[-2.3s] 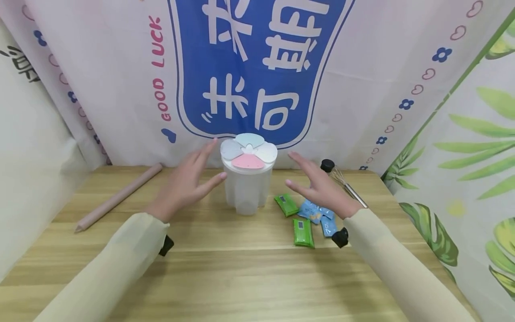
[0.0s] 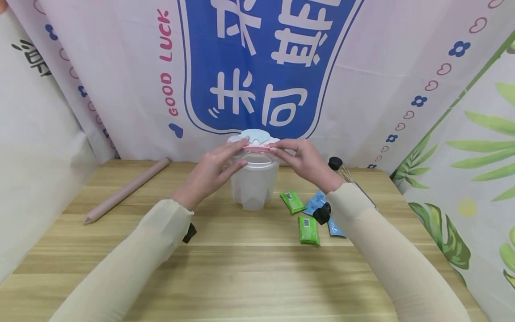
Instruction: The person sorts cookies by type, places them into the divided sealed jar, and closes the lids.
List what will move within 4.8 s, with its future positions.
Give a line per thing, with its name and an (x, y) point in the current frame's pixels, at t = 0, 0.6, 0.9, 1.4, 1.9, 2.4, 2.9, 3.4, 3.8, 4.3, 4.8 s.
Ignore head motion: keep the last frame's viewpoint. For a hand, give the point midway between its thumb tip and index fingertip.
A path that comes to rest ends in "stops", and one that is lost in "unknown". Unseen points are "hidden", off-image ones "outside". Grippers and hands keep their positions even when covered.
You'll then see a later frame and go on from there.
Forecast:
green cookie packet: (292, 202) (292, 202) (292, 202) (292, 202) (292, 202) (292, 201) (294, 201) (295, 199) (296, 188) (303, 156) (284, 137)
right hand: (262, 151) (260, 140) (260, 139) (261, 138) (286, 154) (284, 194) (287, 196) (287, 191) (290, 180) (298, 150) (283, 129)

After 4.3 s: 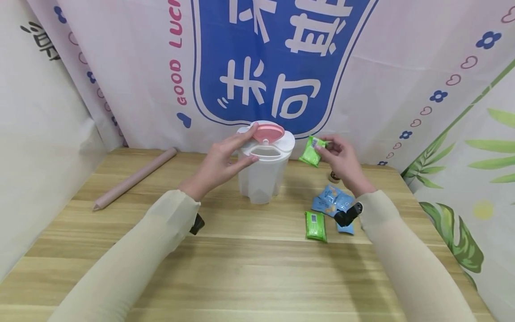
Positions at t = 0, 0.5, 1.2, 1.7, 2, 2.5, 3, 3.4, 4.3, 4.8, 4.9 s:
green cookie packet: (314, 151) (297, 130) (268, 142) (268, 152) (267, 157) (265, 162) (260, 192) stops
right hand: (309, 144) (296, 122) (265, 136) (263, 151) (262, 154) (261, 156) (262, 157) (271, 153) (305, 212) (306, 220) (306, 221)

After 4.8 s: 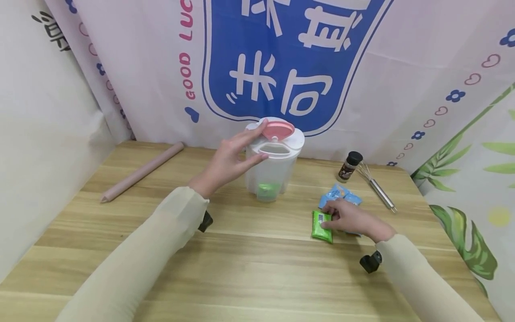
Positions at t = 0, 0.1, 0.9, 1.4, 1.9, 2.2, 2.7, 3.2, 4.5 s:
green cookie packet: (323, 226) (322, 226) (321, 222) (321, 183) (306, 142) (287, 132) (280, 144) (274, 159) (271, 174)
right hand: (313, 219) (313, 220) (313, 211) (315, 176) (304, 135) (288, 125) (277, 141) (273, 152) (284, 152)

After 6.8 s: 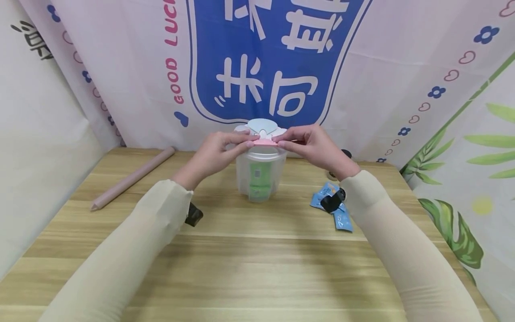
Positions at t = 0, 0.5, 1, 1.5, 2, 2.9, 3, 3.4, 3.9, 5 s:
left hand: (250, 143) (249, 148) (248, 149) (248, 151) (231, 128) (233, 173) (234, 173) (234, 170) (233, 162) (232, 153)
right hand: (270, 145) (268, 150) (268, 153) (269, 154) (286, 130) (278, 146) (278, 147) (278, 147) (284, 158) (279, 182)

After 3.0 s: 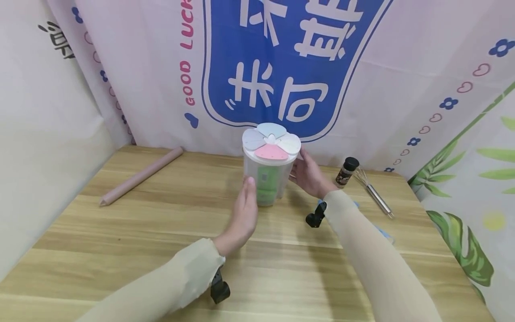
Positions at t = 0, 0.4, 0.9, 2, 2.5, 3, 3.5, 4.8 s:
left hand: (242, 175) (242, 173) (241, 164) (241, 155) (231, 132) (259, 145) (264, 159) (261, 157)
right hand: (286, 151) (287, 151) (292, 162) (286, 186) (299, 172) (298, 146) (281, 157) (281, 162)

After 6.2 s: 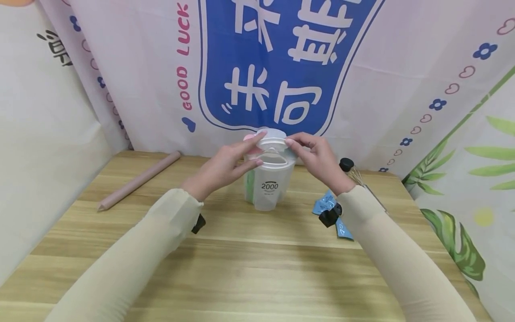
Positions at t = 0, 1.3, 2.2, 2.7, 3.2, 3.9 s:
right hand: (278, 143) (278, 138) (305, 178) (315, 207) stops

